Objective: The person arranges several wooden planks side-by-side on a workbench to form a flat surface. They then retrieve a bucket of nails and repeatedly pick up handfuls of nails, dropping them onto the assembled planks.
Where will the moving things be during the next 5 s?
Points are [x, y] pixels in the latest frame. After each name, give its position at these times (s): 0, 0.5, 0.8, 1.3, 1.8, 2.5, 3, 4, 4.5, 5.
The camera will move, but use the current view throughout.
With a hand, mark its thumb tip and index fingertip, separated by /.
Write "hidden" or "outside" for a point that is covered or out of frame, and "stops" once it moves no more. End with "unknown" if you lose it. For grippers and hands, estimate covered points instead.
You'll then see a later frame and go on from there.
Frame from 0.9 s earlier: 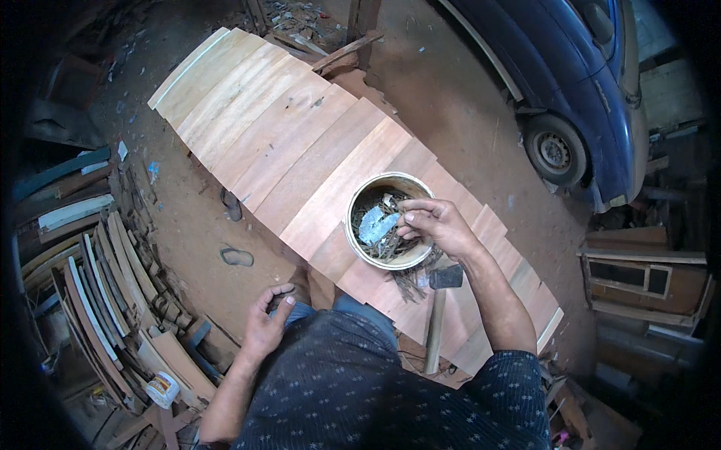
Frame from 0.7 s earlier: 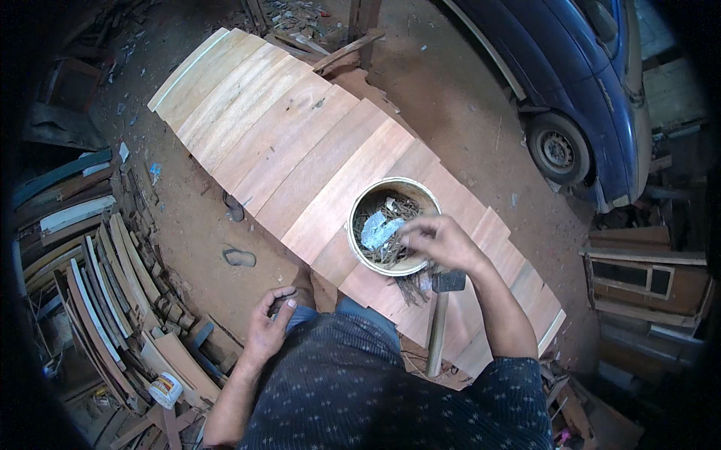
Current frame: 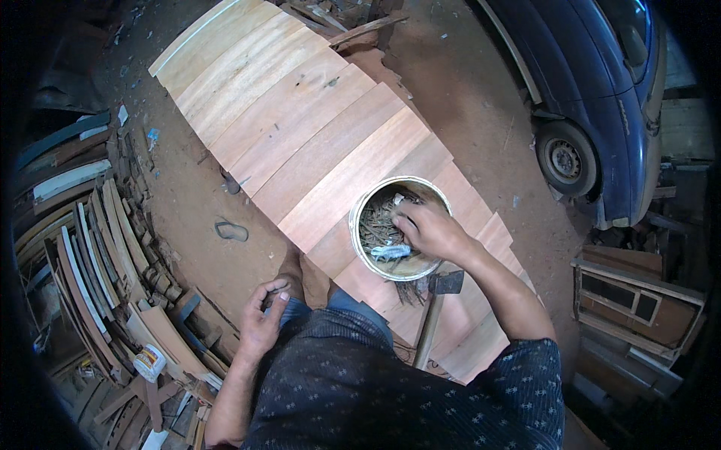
left hand: [285, 296]/[284, 284] [280, 300]/[278, 289] [280, 300]/[278, 289] [404, 273]/[406, 253] [406, 294]/[418, 269] [410, 298]/[421, 276] [408, 296]/[418, 277] [399, 298]/[412, 278] stops
right hand: [398, 221]/[401, 222] [404, 214]/[402, 208] [409, 229]/[403, 224] [389, 212]/[395, 207] [395, 211]/[397, 207] [399, 213]/[401, 203] [386, 212]/[398, 209] [389, 221]/[389, 215] [407, 228]/[412, 223] [431, 222]/[428, 211]

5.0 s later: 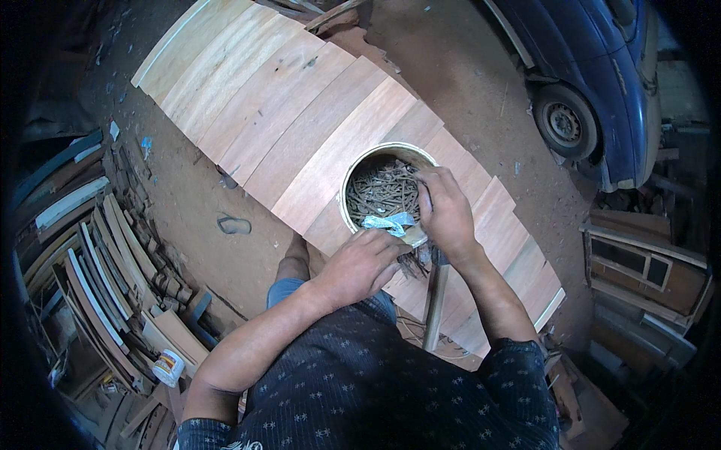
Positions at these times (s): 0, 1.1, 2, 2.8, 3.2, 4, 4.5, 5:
right hand: [422, 188]/[418, 177] [404, 204]/[408, 200] [374, 185]/[387, 180] [363, 187]/[369, 185] [358, 191]/[372, 184] [402, 197]/[402, 192] [374, 183]/[375, 183] [416, 201]/[419, 193]

